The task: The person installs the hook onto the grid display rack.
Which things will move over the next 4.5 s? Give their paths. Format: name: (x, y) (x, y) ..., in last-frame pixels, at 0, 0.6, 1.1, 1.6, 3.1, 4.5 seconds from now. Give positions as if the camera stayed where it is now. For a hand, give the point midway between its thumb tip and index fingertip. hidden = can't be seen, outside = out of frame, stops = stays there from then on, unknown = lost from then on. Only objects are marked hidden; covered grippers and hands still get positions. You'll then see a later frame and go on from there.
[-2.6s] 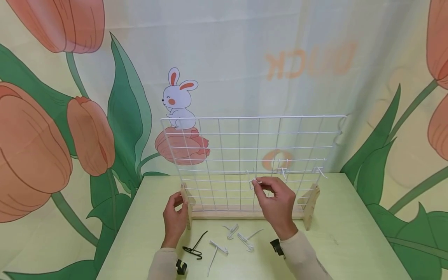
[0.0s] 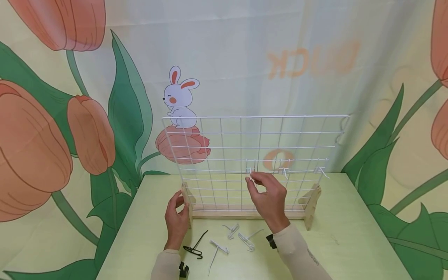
right hand: (247, 174) (246, 192) (244, 211) (246, 220) (249, 232) (250, 225)

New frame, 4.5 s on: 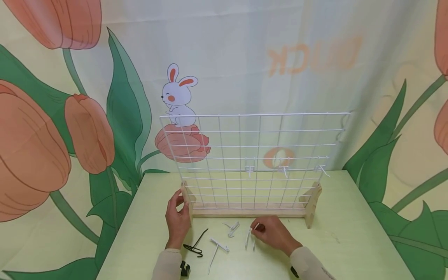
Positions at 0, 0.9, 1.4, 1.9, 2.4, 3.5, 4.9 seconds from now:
long white display hook: (251, 233) (249, 220) (249, 217) (246, 207) (237, 196) (217, 178) (213, 167)
right hand: (249, 224) (250, 215) (250, 210) (248, 202) (240, 193) (218, 177) (214, 167)

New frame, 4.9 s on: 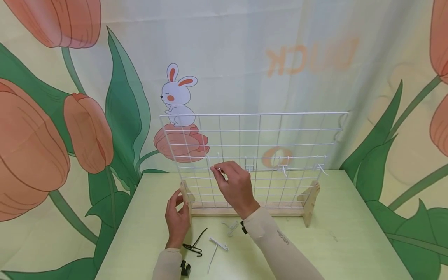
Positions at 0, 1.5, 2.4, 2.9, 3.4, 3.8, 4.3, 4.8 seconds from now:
right hand: (214, 167) (213, 174) (216, 183) (215, 199) (220, 208) (227, 214) (232, 217) (231, 221)

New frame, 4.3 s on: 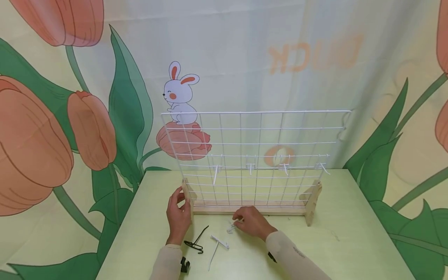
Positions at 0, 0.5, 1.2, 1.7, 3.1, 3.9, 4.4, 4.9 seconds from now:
white display hook: (232, 226) (232, 227) (230, 233) (232, 230) (233, 230) (235, 227) (234, 219) (231, 213)
right hand: (233, 215) (232, 219) (229, 226) (233, 222) (235, 224) (235, 217) (234, 213) (233, 207)

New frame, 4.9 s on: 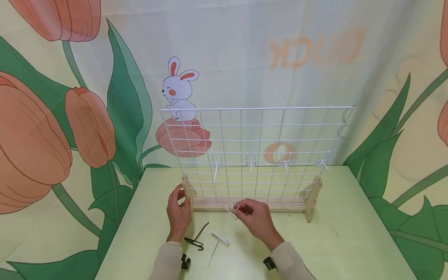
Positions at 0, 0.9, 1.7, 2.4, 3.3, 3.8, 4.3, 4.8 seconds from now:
white display hook: (232, 211) (227, 186) (196, 170) (187, 159) (178, 152) (176, 155) stops
right hand: (233, 204) (229, 185) (200, 171) (191, 163) (182, 156) (180, 158) stops

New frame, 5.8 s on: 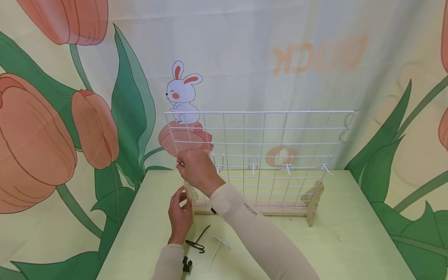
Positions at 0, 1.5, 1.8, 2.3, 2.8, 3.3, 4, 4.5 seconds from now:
right hand: (182, 163) (180, 161) (181, 163) (183, 167) (188, 184) (205, 210) (223, 231) (226, 235)

